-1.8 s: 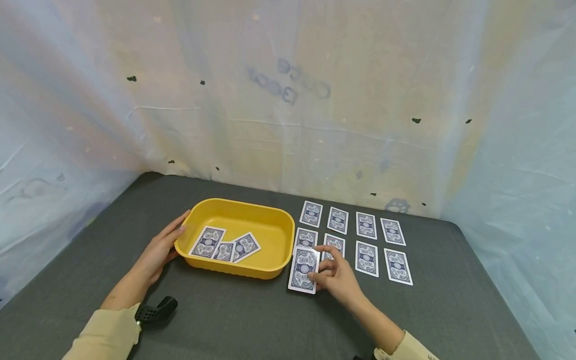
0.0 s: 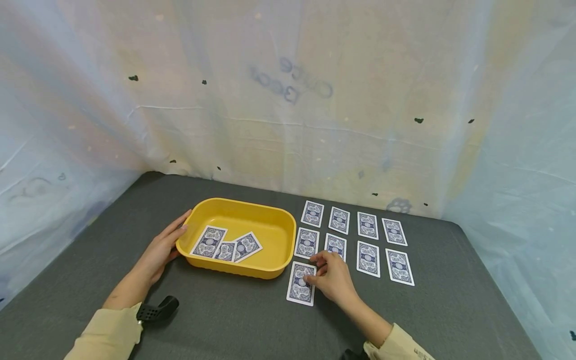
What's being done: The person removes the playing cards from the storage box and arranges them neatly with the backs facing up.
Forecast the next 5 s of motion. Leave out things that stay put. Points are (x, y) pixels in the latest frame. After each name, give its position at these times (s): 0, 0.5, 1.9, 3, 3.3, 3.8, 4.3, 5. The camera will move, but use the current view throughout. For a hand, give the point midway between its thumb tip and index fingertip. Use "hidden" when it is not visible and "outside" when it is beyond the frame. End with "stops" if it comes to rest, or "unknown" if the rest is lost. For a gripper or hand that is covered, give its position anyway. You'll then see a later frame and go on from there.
blue-backed playing card: (245, 247) (245, 247) (245, 247) (244, 247) (245, 248) (245, 248) (243, 232) (241, 226)
right hand: (304, 273) (299, 252) (251, 228) (234, 241) (236, 248) (242, 242) (248, 225) (243, 222)

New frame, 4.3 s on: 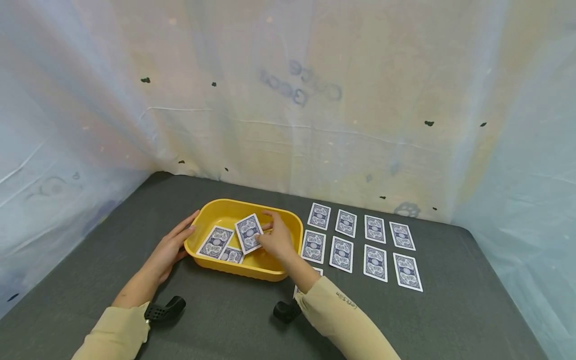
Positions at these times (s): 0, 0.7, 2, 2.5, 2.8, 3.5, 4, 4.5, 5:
blue-backed playing card: (249, 233) (248, 227) (275, 234) (293, 245) (305, 251) (324, 266) (334, 278) (339, 289) (337, 291)
right hand: (255, 226) (250, 223) (277, 230) (295, 240) (306, 247) (326, 262) (336, 272) (341, 282) (339, 286)

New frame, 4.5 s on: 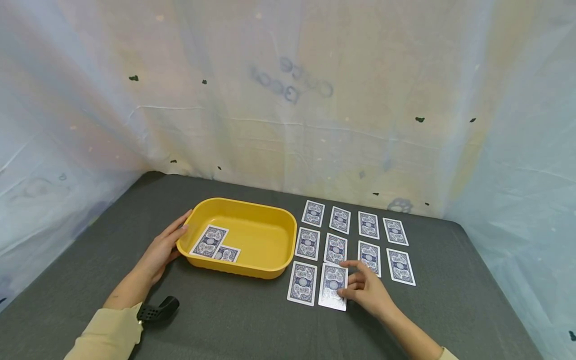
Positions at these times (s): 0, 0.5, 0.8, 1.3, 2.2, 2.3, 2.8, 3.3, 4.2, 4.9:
right hand: (335, 279) (333, 282) (334, 285) (336, 287) (322, 273) (319, 269) (305, 248) (279, 236) (233, 236) (216, 243)

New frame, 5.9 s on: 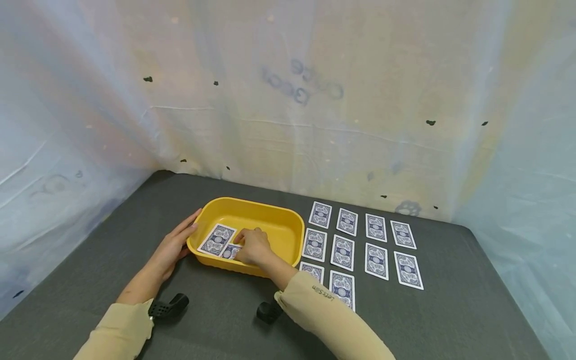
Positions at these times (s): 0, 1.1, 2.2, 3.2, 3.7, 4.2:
blue-backed playing card: (232, 254) (235, 241) (254, 235) (277, 240) (294, 244) (310, 254)
blue-backed playing card: (218, 240) (226, 234) stops
right hand: (231, 254) (235, 236) (255, 225) (284, 232) (301, 237) (317, 247)

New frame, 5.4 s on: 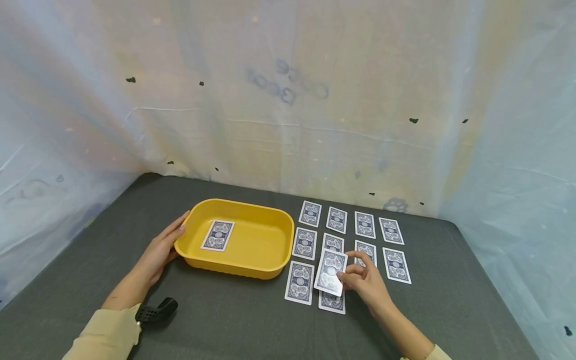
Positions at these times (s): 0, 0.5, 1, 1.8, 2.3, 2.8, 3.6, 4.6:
blue-backed playing card: (331, 272) (342, 281) (352, 290) (367, 297) stops
right hand: (338, 267) (349, 274) (359, 283) (371, 289) (371, 291) (370, 291) (336, 256) (296, 235)

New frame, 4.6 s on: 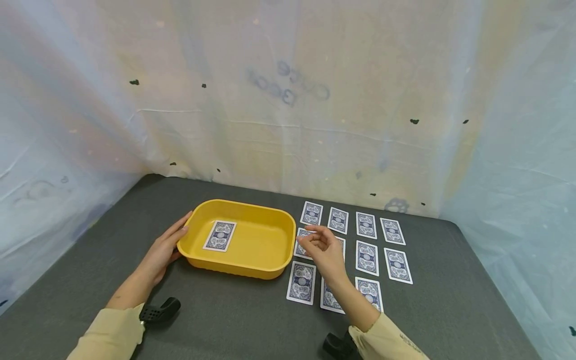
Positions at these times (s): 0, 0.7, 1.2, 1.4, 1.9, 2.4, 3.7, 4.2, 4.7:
right hand: (297, 235) (272, 226) (253, 222) (246, 223) (233, 229) (224, 232) (223, 236) (227, 234) (232, 226)

